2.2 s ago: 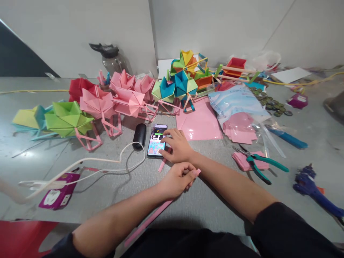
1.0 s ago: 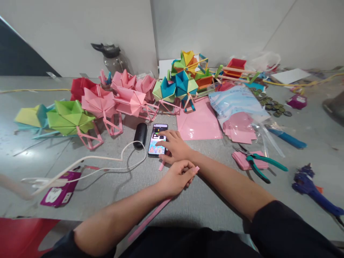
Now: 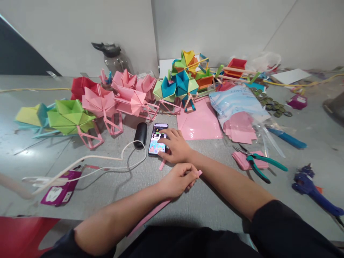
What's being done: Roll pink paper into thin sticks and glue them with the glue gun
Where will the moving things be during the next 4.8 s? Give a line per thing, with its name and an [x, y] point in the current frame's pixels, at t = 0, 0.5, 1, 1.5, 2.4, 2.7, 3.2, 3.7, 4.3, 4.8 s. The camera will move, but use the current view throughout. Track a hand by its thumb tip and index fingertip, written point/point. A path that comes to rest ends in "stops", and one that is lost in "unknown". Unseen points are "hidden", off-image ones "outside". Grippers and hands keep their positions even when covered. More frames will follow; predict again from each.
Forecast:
left hand: [203, 170]/[193, 181] [201, 167]/[195, 175] [201, 174]/[194, 177] [202, 173]/[194, 178] [201, 171]/[193, 178] [200, 173]/[193, 178] [198, 178]/[193, 178] [203, 173]/[193, 180] stops
right hand: [158, 154]/[157, 144] [158, 154]/[157, 143] [157, 156]/[156, 145] [152, 158]/[151, 140] [154, 156]/[155, 144] [156, 154]/[157, 145] [152, 158]/[151, 141] [152, 158]/[151, 141] [161, 147]/[164, 141] [161, 146]/[163, 138]

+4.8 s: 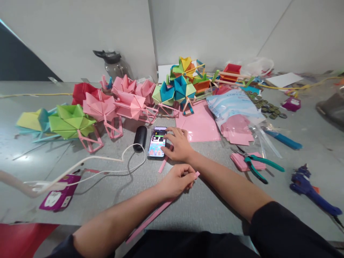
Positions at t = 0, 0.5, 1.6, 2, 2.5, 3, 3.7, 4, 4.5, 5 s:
right hand: [160, 148]/[162, 140] [156, 153]/[156, 139] [152, 151]/[154, 136] [151, 153]/[153, 136] [151, 154]/[152, 137] [153, 163]/[152, 145] [153, 167]/[149, 150] [154, 163]/[156, 151] [156, 161]/[159, 154] [155, 158]/[155, 147]

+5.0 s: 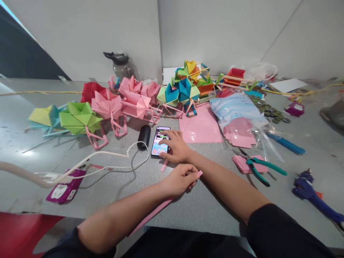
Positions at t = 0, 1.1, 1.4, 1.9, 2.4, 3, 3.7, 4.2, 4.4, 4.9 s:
long pink paper strip: [164, 204] [164, 206] [164, 206] [164, 203] [164, 204] [164, 198] [163, 194] [164, 204] [164, 207] [172, 206]
left hand: [204, 172]/[195, 180] [205, 177]/[197, 181] [199, 183]/[197, 181] [206, 175]/[197, 182] [204, 172]/[196, 180] [199, 173]/[194, 174] [194, 170]/[190, 168] [202, 166]/[194, 174] [203, 169]/[195, 177] [198, 183]/[198, 178]
right hand: [158, 156]/[158, 146] [157, 166]/[154, 152] [160, 154]/[161, 146] [158, 160]/[156, 149] [156, 156]/[155, 143] [165, 150]/[167, 142] [175, 135]/[172, 135] [190, 150]/[199, 158] [195, 165]/[204, 175] [198, 167]/[206, 176]

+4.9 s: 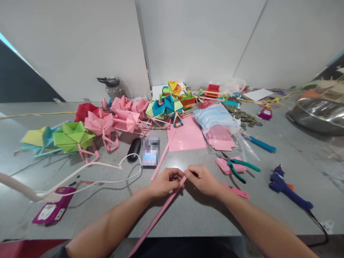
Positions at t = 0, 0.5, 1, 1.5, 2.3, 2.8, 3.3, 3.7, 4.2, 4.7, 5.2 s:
long pink paper strip: [160, 213] [166, 194] [164, 194] [167, 192] [168, 192] [170, 189] [172, 182] [174, 181] [177, 180] [177, 178] [179, 178]
left hand: [184, 187]/[184, 183] [188, 177]/[183, 184] [183, 178]/[183, 183] [184, 175]/[183, 181] [185, 175]/[183, 182] [187, 176]/[183, 184] [182, 174]/[181, 176] [182, 173]/[181, 175] [182, 175]/[184, 178] [182, 174]/[182, 181] [182, 176]/[181, 185]
right hand: [183, 172]/[192, 181] [193, 158]/[200, 170] [187, 162]/[194, 173] [189, 165]/[194, 171] [180, 171]/[183, 176] [180, 170]/[184, 178] [185, 162]/[189, 171] [188, 160]/[190, 170] [186, 163]/[191, 173] [185, 165]/[189, 172] [182, 171]/[184, 171]

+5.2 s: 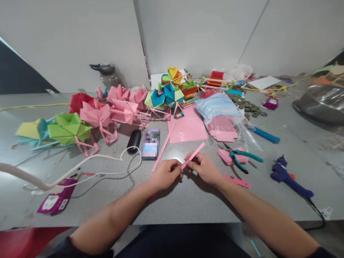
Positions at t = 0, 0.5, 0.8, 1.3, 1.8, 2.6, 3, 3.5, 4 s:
long pink paper strip: [180, 170] [181, 168] [181, 168] [183, 169] [184, 168] [177, 166] [177, 167] [175, 164] [174, 164]
blue hot glue gun: [287, 178] [287, 178] [287, 178] [287, 178] [287, 178] [287, 176] [262, 166] [221, 150] [205, 158]
left hand: [183, 167]/[182, 176] [180, 169]/[180, 176] [179, 170]/[177, 179] [181, 172]/[180, 178] [182, 170]/[181, 177] [182, 161]/[180, 168] [183, 162]/[182, 167] [179, 161]/[177, 165] [179, 159]/[176, 165]
right hand: [183, 162]/[185, 162] [182, 163]/[187, 168] [181, 164]/[185, 168] [181, 168]/[184, 171] [183, 166]/[185, 169] [285, 180]/[288, 168] unknown

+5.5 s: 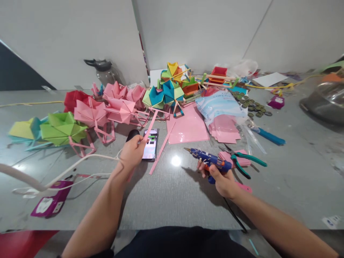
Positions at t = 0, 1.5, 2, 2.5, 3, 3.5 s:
long pink paper strip: [141, 145] [137, 144] [139, 143] [137, 144] [140, 142] [178, 174]
left hand: [146, 140]/[146, 145] [140, 138]/[139, 143] [141, 138]/[141, 144] [139, 141]/[141, 145] [141, 140]/[143, 145] [181, 174]/[179, 177]

